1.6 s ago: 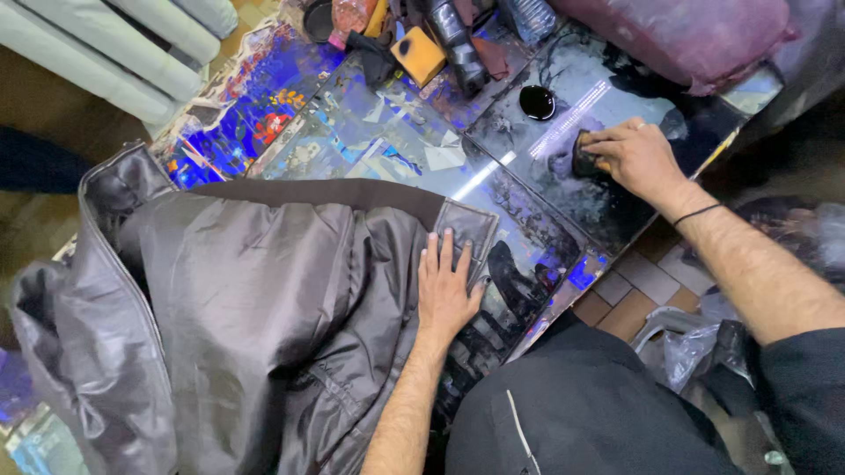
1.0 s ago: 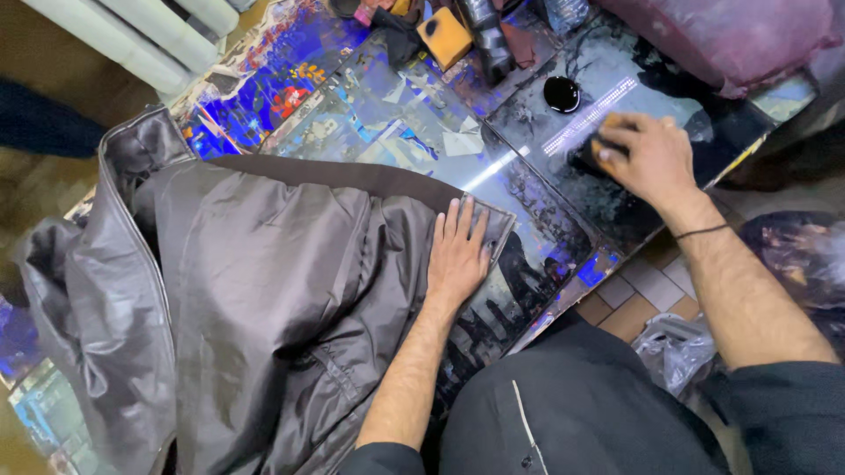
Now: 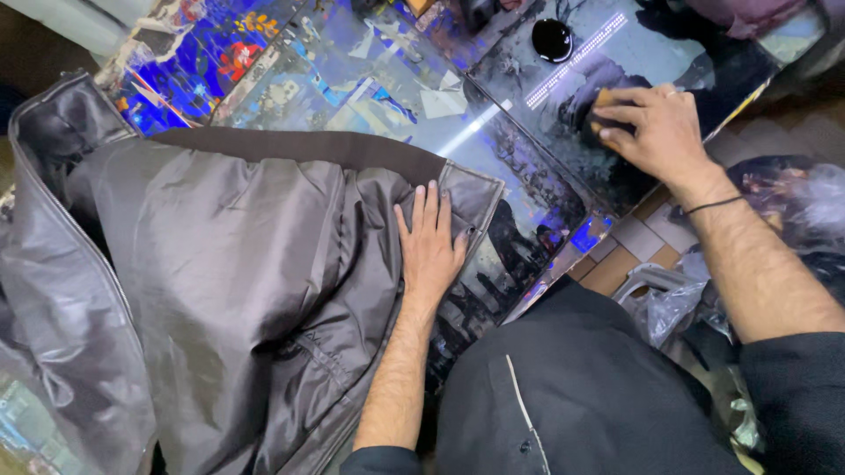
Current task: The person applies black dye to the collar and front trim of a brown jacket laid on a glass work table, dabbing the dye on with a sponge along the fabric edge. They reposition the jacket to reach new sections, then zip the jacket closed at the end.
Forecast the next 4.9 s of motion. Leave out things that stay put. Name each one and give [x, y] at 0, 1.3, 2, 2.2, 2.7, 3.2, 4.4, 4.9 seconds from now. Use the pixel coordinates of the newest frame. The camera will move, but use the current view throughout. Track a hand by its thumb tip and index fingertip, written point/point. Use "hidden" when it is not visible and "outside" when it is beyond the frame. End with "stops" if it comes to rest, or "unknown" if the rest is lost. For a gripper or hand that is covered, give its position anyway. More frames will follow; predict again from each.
brown leather jacket: [224, 277] [252, 255] [229, 256] [225, 264] [224, 269] [243, 277] [262, 294] [272, 295]
dye-stained orange sponge: [603, 113] [456, 170] [420, 159] [419, 160] [444, 190] [437, 167] [451, 183] [449, 162]
left hand: [464, 236]/[445, 194] [458, 238]/[416, 184] [447, 237]/[400, 183] [444, 240]/[396, 186] [441, 239]/[390, 183] [440, 223]/[421, 194] [433, 209]/[411, 188] [441, 211]/[419, 189]
right hand: [595, 141]/[592, 121] [471, 181]/[457, 174] [437, 169]/[421, 163] [441, 170]/[427, 163] [459, 200]/[447, 194] [459, 173]/[441, 170] [468, 169]/[445, 182] [478, 168]/[457, 181]

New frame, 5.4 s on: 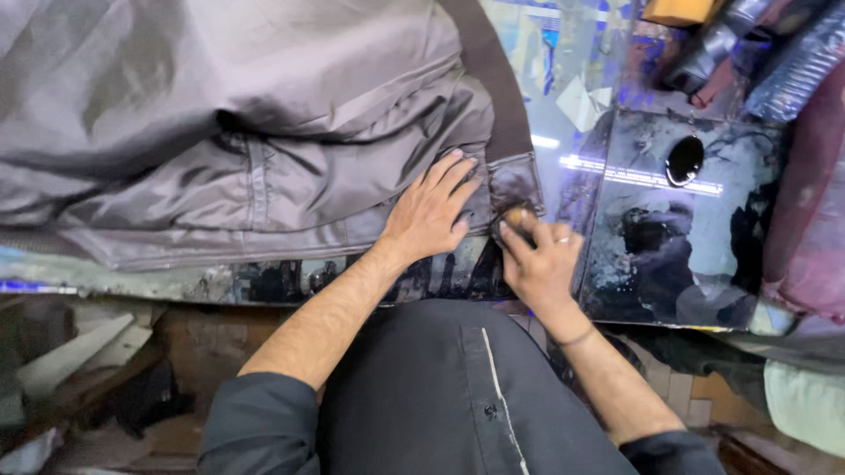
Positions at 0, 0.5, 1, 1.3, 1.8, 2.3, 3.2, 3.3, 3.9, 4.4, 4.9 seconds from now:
brown leather jacket: [244, 116] [241, 103] [213, 101] [218, 102] [227, 117] [217, 128] [191, 145] [195, 151] [202, 110] [240, 88] [250, 85]
dye-stained orange sponge: [516, 223] [508, 178] [497, 151] [501, 173] [530, 201] [510, 191] [455, 192] [452, 180] [505, 195] [520, 155] [540, 185]
left hand: [463, 221]/[474, 177] [457, 212]/[465, 172] [446, 209]/[451, 172] [449, 213]/[455, 174] [467, 206]/[454, 183] [448, 193]/[451, 185] [418, 196]/[429, 176] [419, 195]/[428, 174] [437, 191]/[450, 161] [464, 192]/[474, 157] [472, 194]/[480, 160]
right hand: [529, 227]/[526, 216] [512, 184]/[515, 172] [487, 161]/[492, 145] [491, 200]/[491, 181] [514, 227]/[521, 202] [512, 218]/[502, 197] [477, 209]/[455, 202] [472, 201]/[451, 190] [495, 210]/[498, 200] [508, 170]/[515, 155] [524, 201]/[530, 185]

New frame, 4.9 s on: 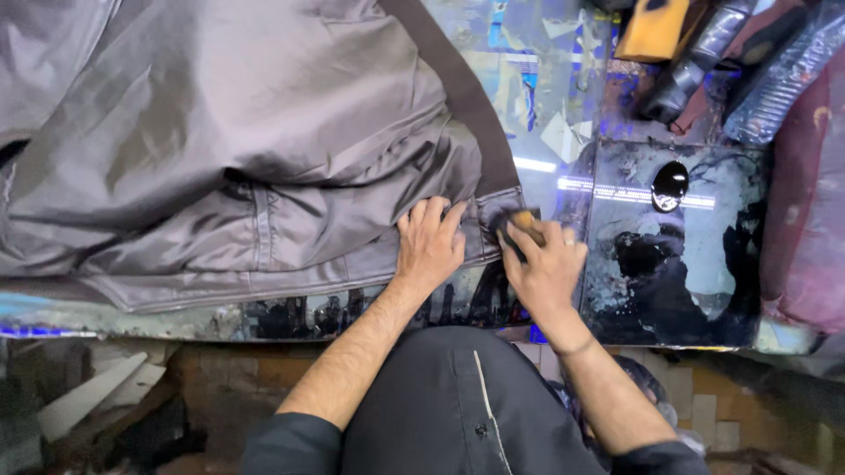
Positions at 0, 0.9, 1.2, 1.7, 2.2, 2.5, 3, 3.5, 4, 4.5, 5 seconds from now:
brown leather jacket: [244, 152] [310, 120] [343, 98] [419, 51] [435, 53] [416, 86] [428, 106] [475, 92] [419, 42] [377, 24] [353, 36]
dye-stained orange sponge: [520, 226] [572, 173] [630, 216] [591, 234] [590, 252] [618, 283] [609, 303] [603, 218] [585, 172] [555, 210] [620, 236]
left hand: [457, 236]/[462, 204] [484, 225]/[491, 195] [487, 206]/[496, 183] [507, 179]/[515, 160] [531, 213]/[534, 187] [541, 255]/[552, 216] [530, 243]/[528, 208] [569, 218]/[577, 198] [531, 227]/[544, 214] [512, 220]/[517, 193] [507, 233]/[512, 207]
right hand: [506, 241]/[511, 226] [558, 190]/[568, 176] [617, 230]/[640, 214] [582, 248]/[611, 231] [581, 267]/[609, 250] [620, 299]/[637, 281] [619, 315]/[631, 292] [593, 231]/[620, 209] [587, 199]/[580, 179] [568, 231]/[562, 208] [616, 268]/[631, 237]

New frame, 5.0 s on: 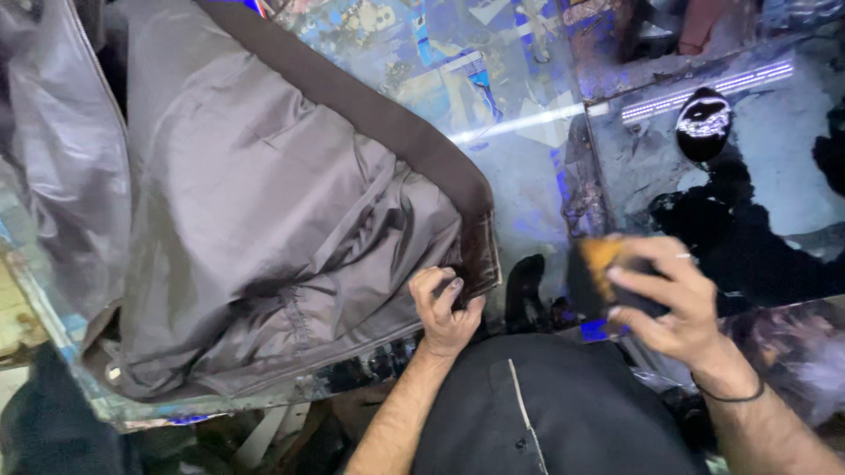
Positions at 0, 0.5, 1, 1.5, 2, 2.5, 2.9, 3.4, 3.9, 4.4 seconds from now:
brown leather jacket: [224, 198] [285, 254] [258, 281] [227, 315] [200, 339] [196, 345] [203, 353] [192, 365] [240, 316] [247, 268]
dye-stained orange sponge: [601, 273] [770, 205] [709, 315] [673, 334] [626, 356] [614, 374] [624, 365] [658, 372] [706, 336] [548, 302]
left hand: [480, 291]/[456, 282] [494, 318]/[475, 290] [475, 331]/[451, 309] [450, 365]/[421, 342] [423, 388]/[392, 368] [420, 399]/[390, 379] [432, 399]/[404, 379] [482, 396]/[474, 384] [521, 351]/[511, 342] [506, 315]/[503, 309]
right hand: [609, 312]/[612, 275] [751, 209]/[789, 185] [695, 315]/[705, 299] [673, 342]/[693, 324] [623, 355]/[629, 340] [610, 377]/[593, 366] [624, 369]/[607, 362] [661, 389]/[659, 371] [686, 355]/[704, 326] [537, 310]/[542, 285]

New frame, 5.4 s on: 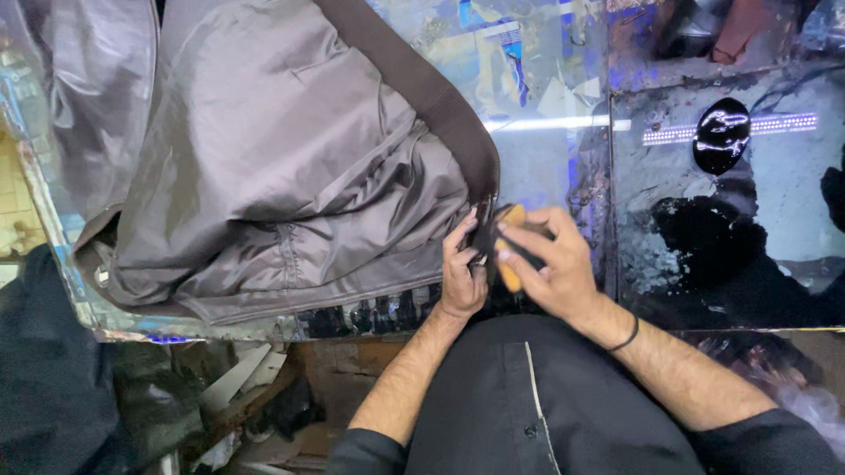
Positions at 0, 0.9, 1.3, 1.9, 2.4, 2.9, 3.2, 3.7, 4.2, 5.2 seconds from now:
brown leather jacket: [251, 158] [222, 177] [207, 201] [198, 207] [187, 189] [187, 180] [184, 171] [191, 172] [199, 191] [203, 210]
dye-stained orange sponge: [512, 244] [501, 289] [497, 264] [473, 277] [447, 269] [491, 256] [459, 251] [464, 210] [451, 238] [421, 246]
left hand: [489, 254]/[479, 243] [480, 264]/[471, 254] [457, 278]/[454, 266] [431, 287]/[427, 275] [418, 275]/[419, 262] [416, 282]/[414, 264] [424, 277]/[417, 262] [430, 268]/[421, 247] [421, 273]/[416, 258] [396, 286]/[371, 229]
right hand: [504, 258]/[507, 230] [506, 322]/[492, 297] [498, 279]/[493, 258] [473, 295]/[478, 278] [442, 290]/[432, 279] [481, 265]/[505, 251] [450, 262]/[462, 238] [453, 216]/[470, 193] [463, 264]/[445, 243] [422, 252]/[413, 242]

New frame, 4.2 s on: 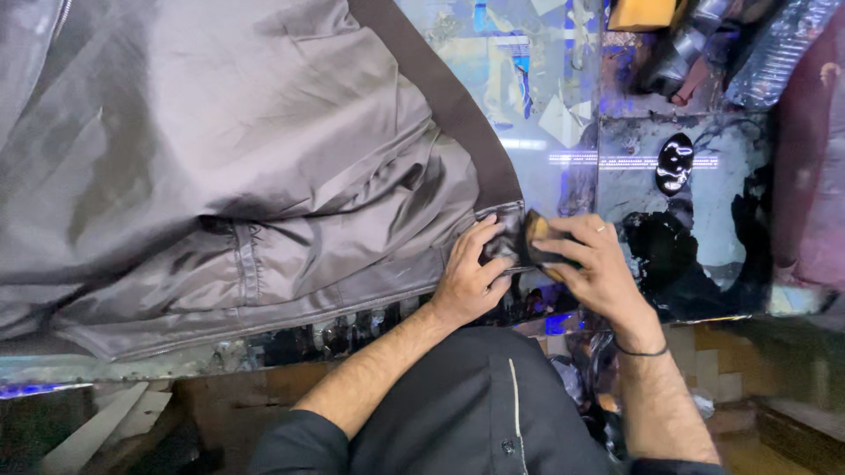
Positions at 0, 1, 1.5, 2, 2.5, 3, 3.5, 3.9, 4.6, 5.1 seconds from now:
brown leather jacket: [224, 172] [221, 197] [211, 185] [200, 185] [221, 183] [221, 204] [225, 203] [241, 166] [278, 173] [289, 175]
dye-stained orange sponge: [543, 241] [497, 257] [482, 229] [477, 243] [545, 271] [544, 285] [689, 300] [682, 324] [680, 397] [680, 397]
left hand: [506, 278]/[509, 262] [467, 293]/[455, 230] [464, 287]/[452, 221] [463, 286]/[452, 221] [457, 302]/[463, 240] [478, 202]/[511, 180] [510, 145]/[510, 143] [560, 38]/[593, 5] [243, 297]/[221, 268] [301, 253]/[266, 228]
right hand: [555, 268]/[545, 246] [506, 256]/[504, 245] [491, 237]/[496, 220] [487, 256]/[486, 237] [527, 277]/[528, 263] [533, 289]/[534, 270] [649, 282]/[677, 271] [615, 298]/[679, 279] [474, 198]/[508, 141] [465, 214]/[502, 163]

